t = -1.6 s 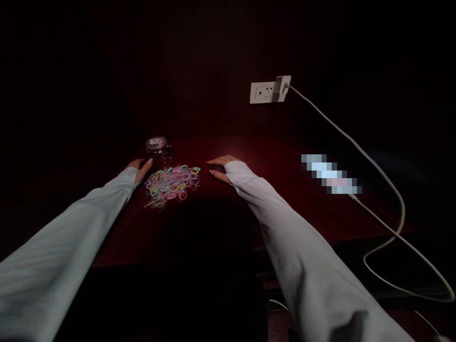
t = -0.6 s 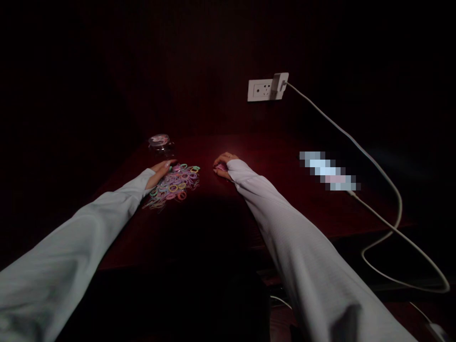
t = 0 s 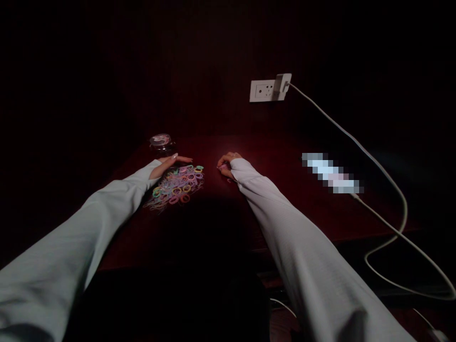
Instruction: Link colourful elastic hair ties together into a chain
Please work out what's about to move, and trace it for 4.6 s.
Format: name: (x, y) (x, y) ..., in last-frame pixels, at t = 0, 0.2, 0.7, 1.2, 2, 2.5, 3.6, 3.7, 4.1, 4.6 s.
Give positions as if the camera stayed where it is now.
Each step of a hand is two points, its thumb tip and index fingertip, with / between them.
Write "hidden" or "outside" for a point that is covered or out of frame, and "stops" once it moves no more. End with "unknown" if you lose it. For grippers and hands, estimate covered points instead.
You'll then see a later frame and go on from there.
left hand: (179, 151)/(193, 162) (178, 159)/(185, 167) (178, 177)/(178, 177) (179, 170)/(175, 174) (178, 173)/(175, 176) (179, 166)/(176, 172) (181, 167)/(177, 173) (181, 168)/(178, 173) (186, 173)/(188, 169) (184, 169)/(185, 172)
right hand: (219, 168)/(216, 168) (216, 168)/(215, 167) (215, 169)/(214, 168) (212, 167)/(213, 169) (212, 167)/(212, 168) (196, 166)/(195, 165) (187, 175)/(187, 174) (189, 173)/(189, 172) (186, 172)/(187, 170) (184, 174)/(187, 170)

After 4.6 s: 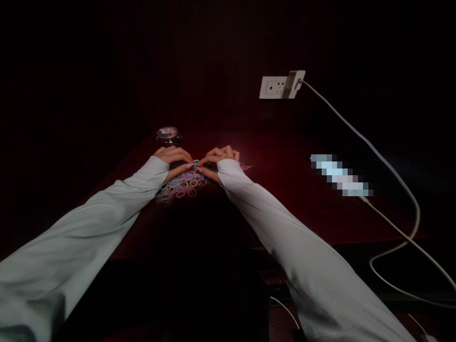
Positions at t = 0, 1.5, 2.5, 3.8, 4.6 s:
right hand: (192, 169)/(194, 165) (188, 165)/(194, 168) (189, 167)/(196, 169) (194, 167)/(196, 173) (195, 167)/(197, 174)

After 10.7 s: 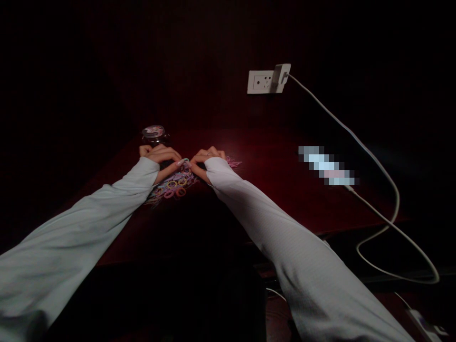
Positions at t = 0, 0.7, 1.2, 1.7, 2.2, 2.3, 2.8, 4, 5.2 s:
pink hair tie chain: (186, 161) (186, 158) (186, 153) (186, 158) (186, 158) (186, 158) (185, 158) (182, 156) (170, 147)
left hand: (182, 160)/(180, 168) (178, 155)/(176, 162) (170, 147)/(166, 156) (178, 154)/(176, 162) (180, 156)/(179, 163) (180, 156)/(180, 163) (180, 157)/(179, 163) (180, 157)/(179, 162) (169, 147)/(182, 154)
right hand: (186, 164)/(186, 169) (191, 158)/(191, 165) (199, 150)/(200, 159) (189, 157)/(188, 164) (191, 159)/(189, 161) (190, 160)/(189, 162) (194, 161)/(185, 160) (194, 166)/(179, 154) (193, 170)/(172, 150)

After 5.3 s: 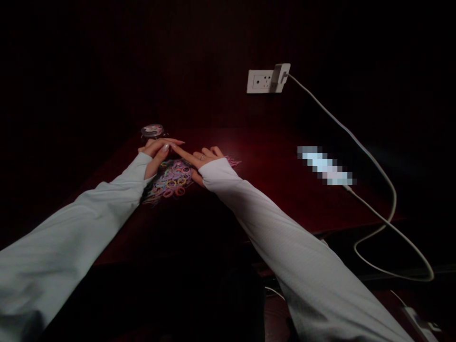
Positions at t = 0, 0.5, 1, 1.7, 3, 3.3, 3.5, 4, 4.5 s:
pink hair tie chain: (170, 145) (168, 148) (168, 147) (168, 142) (169, 144) (169, 144) (169, 144) (163, 139) (185, 157)
left hand: (169, 146)/(181, 148) (168, 149)/(179, 152) (169, 148)/(180, 152) (167, 144)/(172, 147) (167, 144)/(170, 150) (167, 145)/(171, 151) (167, 145)/(173, 150) (163, 141)/(169, 148) (182, 157)/(189, 161)
right hand: (194, 169)/(173, 148) (194, 171)/(172, 150) (194, 171)/(171, 147) (193, 169)/(171, 145) (194, 173)/(170, 145) (194, 172)/(170, 144) (194, 173)/(170, 145) (192, 168)/(182, 149) (181, 153)/(186, 159)

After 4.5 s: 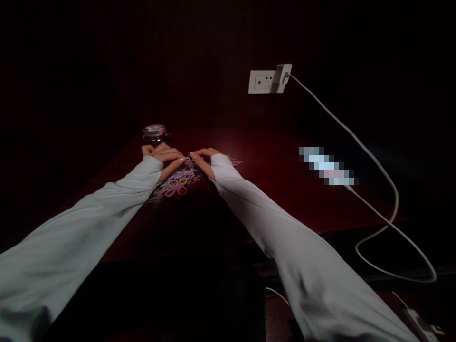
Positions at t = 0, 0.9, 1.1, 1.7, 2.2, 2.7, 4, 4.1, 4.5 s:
pile of colourful hair ties: (176, 181) (176, 181) (176, 181) (176, 181) (176, 181) (163, 182) (168, 181) stops
pink hair tie chain: (187, 158) (234, 144) (228, 153) hidden hidden hidden hidden hidden hidden
left hand: (184, 157)/(191, 162) (168, 146)/(171, 153) (171, 148)/(173, 156) (173, 151)/(173, 158) (171, 150)/(173, 149) (164, 151)/(164, 158) (170, 166)/(176, 160) (172, 163)/(174, 160) (167, 153)/(168, 151)
right hand: (183, 154)/(188, 160) (236, 138)/(235, 145) (229, 150)/(229, 155) (207, 174)/(211, 148) (209, 157)/(213, 153) (179, 189)/(164, 176) (184, 181)/(179, 165) (184, 181)/(178, 166) (183, 175)/(177, 162)

